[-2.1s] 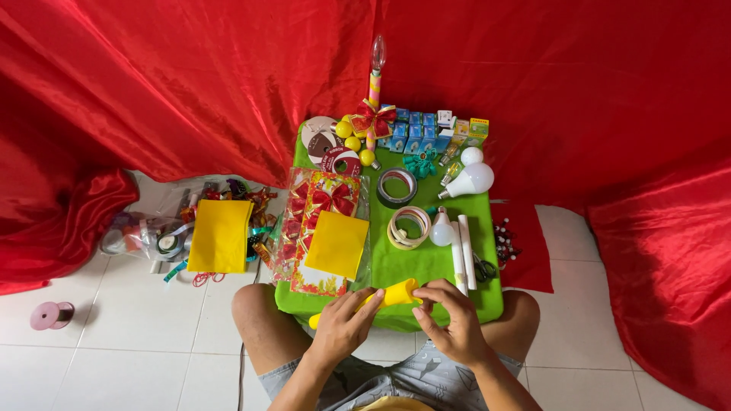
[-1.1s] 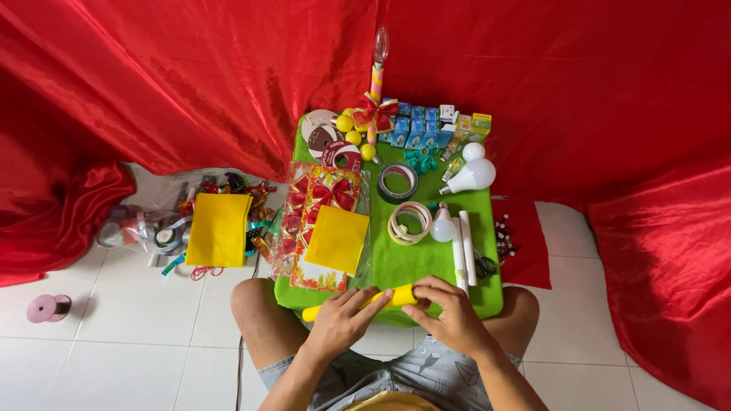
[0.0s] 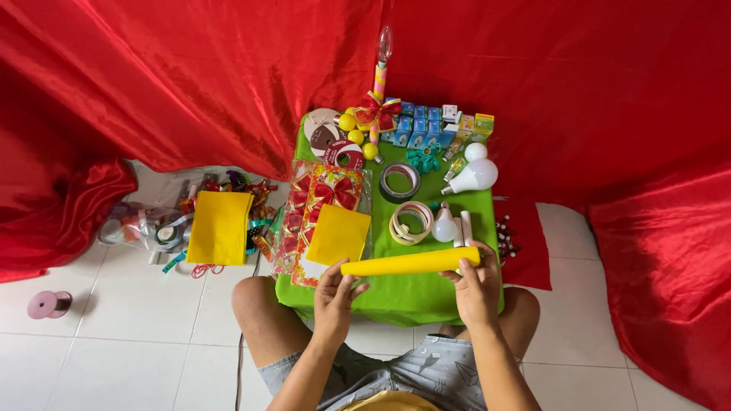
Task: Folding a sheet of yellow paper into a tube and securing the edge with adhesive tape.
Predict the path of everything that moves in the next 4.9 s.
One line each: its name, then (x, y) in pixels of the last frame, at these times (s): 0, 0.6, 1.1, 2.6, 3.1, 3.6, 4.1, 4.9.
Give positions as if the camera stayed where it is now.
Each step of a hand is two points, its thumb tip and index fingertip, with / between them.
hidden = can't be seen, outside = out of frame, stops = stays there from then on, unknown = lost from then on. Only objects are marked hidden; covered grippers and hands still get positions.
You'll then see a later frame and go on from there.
yellow paper tube: (411, 264) (413, 282) (424, 287) (412, 299) (415, 289) stops
left hand: (348, 278)/(347, 260) (350, 280)/(355, 281) (365, 291)/(372, 290) (414, 312)/(409, 298) (408, 305)/(406, 294) (406, 303)/(402, 297) (406, 306)/(399, 299) (392, 316)/(393, 303)
right hand: (463, 264)/(472, 244) (438, 277)/(451, 264) (436, 267)/(438, 274) (391, 290)/(405, 295) (396, 274)/(413, 287) (397, 273)/(412, 286) (399, 281)/(405, 279) (396, 279)/(408, 286)

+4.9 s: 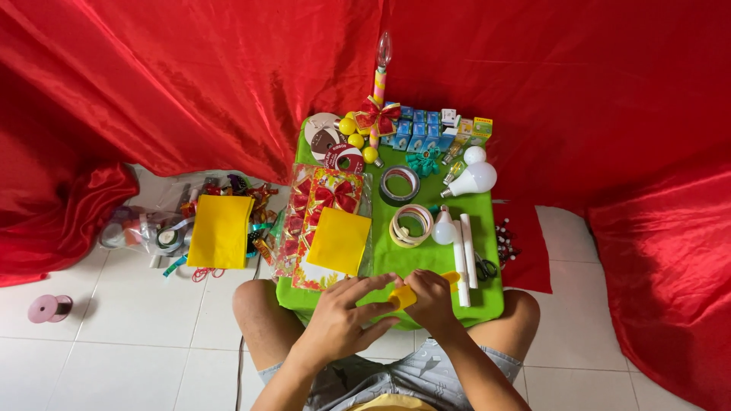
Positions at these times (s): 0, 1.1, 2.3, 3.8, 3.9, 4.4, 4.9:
yellow paper tube: (420, 290) (418, 295) (424, 280) (392, 281) (392, 281) (392, 279) (389, 284)
left hand: (394, 319)/(395, 306) (412, 315)/(396, 308) (379, 304)/(381, 290) (346, 299)/(345, 285) stops
right hand: (397, 282)/(409, 289) (393, 291)/(407, 295) (448, 255)/(441, 259) (436, 277)/(432, 270) (437, 277)/(433, 271) (439, 275)/(436, 260) (435, 284)/(431, 276)

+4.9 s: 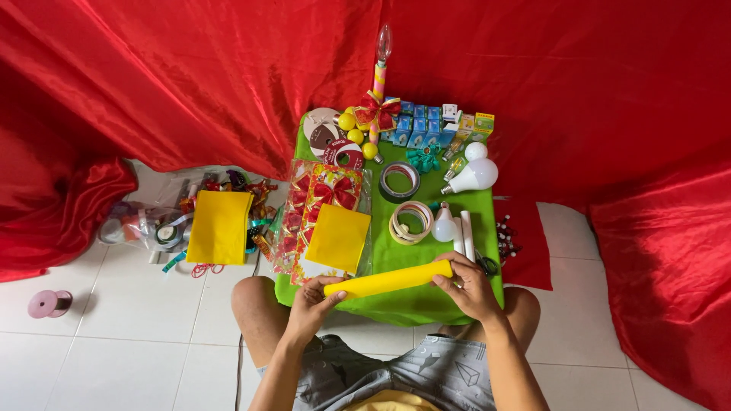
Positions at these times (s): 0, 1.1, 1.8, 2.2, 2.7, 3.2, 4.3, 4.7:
yellow paper tube: (388, 281) (392, 281) (379, 277) (396, 283) (400, 282) (401, 285) (378, 295) (379, 296)
left hand: (343, 294)/(344, 281) (346, 294)/(347, 281) (358, 284)/(348, 260) (401, 296)/(394, 272) (407, 294)/(395, 276) (409, 297)/(400, 279) (364, 266)/(358, 253) (368, 280)/(348, 266)
right hand: (435, 280)/(430, 272) (437, 280)/(434, 284) (411, 289)/(410, 268) (397, 297)/(398, 278) (398, 299)/(397, 282) (399, 299)/(397, 280) (380, 319)/(371, 307) (381, 322)/(377, 313)

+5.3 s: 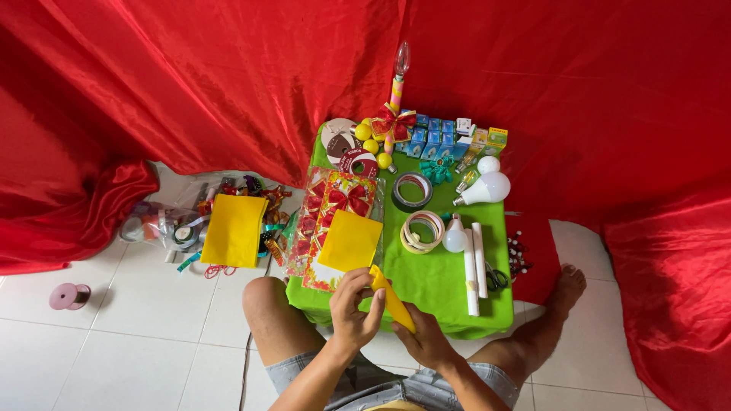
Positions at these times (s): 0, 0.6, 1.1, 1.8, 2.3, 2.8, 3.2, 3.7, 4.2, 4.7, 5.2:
yellow paper tube: (395, 305) (398, 309) (400, 310) (403, 300) (401, 295) (405, 295) (408, 298) (406, 308) stops
left hand: (383, 290)/(376, 279) (383, 294)/(377, 295) (378, 295)/(379, 291) (381, 293)/(377, 286) (384, 294)/(374, 275) (389, 293)/(382, 280) (394, 294)/(387, 282) (391, 310)/(387, 299) (395, 304)/(392, 284) (395, 308)/(392, 289) (393, 309)/(389, 298)
right hand: (395, 326)/(392, 308) (400, 326)/(399, 308) (404, 324)/(405, 305) (405, 316)/(411, 296) (405, 311)/(411, 288) (409, 312)/(415, 289) (410, 310)/(418, 288) (405, 321)/(409, 299) (409, 319)/(412, 296) stops

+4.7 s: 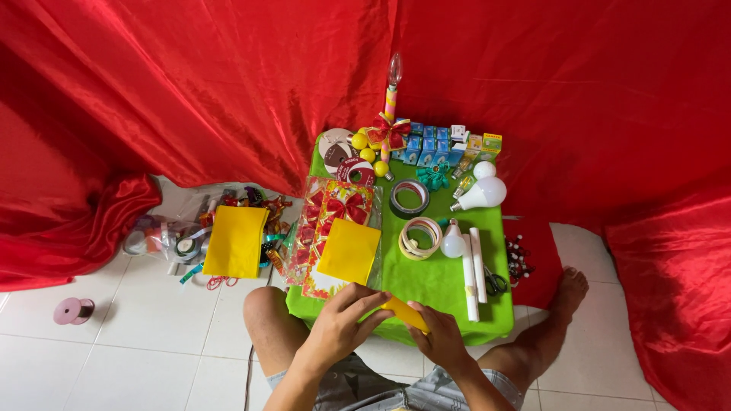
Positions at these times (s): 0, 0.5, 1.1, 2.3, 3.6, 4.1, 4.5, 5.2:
yellow paper tube: (405, 314) (405, 313) (405, 316) (343, 270) (393, 316) (394, 316) (393, 326) (390, 330)
left hand: (391, 315)/(387, 296) (389, 315)/(385, 304) (388, 317)/(383, 308) (320, 249)/(321, 239) (411, 323)/(411, 311) (409, 325)/(408, 311) (403, 338)/(408, 324) (410, 344)/(405, 329)
right hand: (408, 327)/(411, 303) (410, 326)/(413, 302) (409, 330)/(410, 306) (431, 295)/(416, 284) (410, 328)/(400, 316) (419, 331)/(415, 300) (408, 343)/(411, 316) (416, 324)/(416, 319)

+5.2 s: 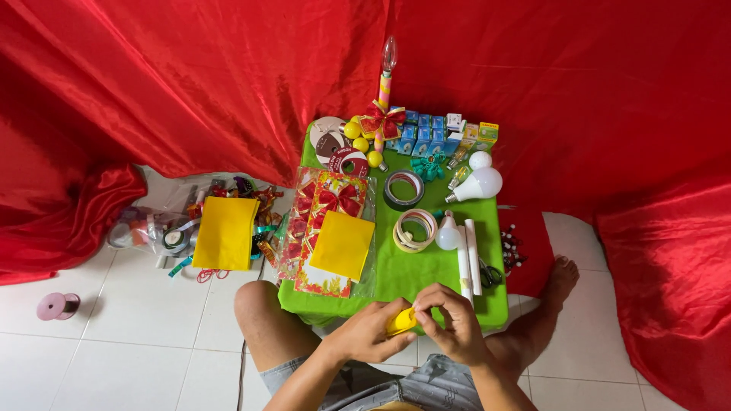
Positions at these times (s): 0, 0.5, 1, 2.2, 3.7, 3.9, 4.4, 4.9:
yellow paper tube: (391, 325) (387, 318) (378, 321) (372, 318) (388, 316) stops
left hand: (410, 339)/(406, 324) (403, 317)/(412, 313) stops
right hand: (417, 319)/(418, 315) (408, 323)/(415, 308) (403, 328)/(410, 318) (405, 325)/(406, 314) (403, 315)/(405, 307) (402, 315)/(412, 307) (406, 314)/(413, 310) (404, 320)/(412, 313)

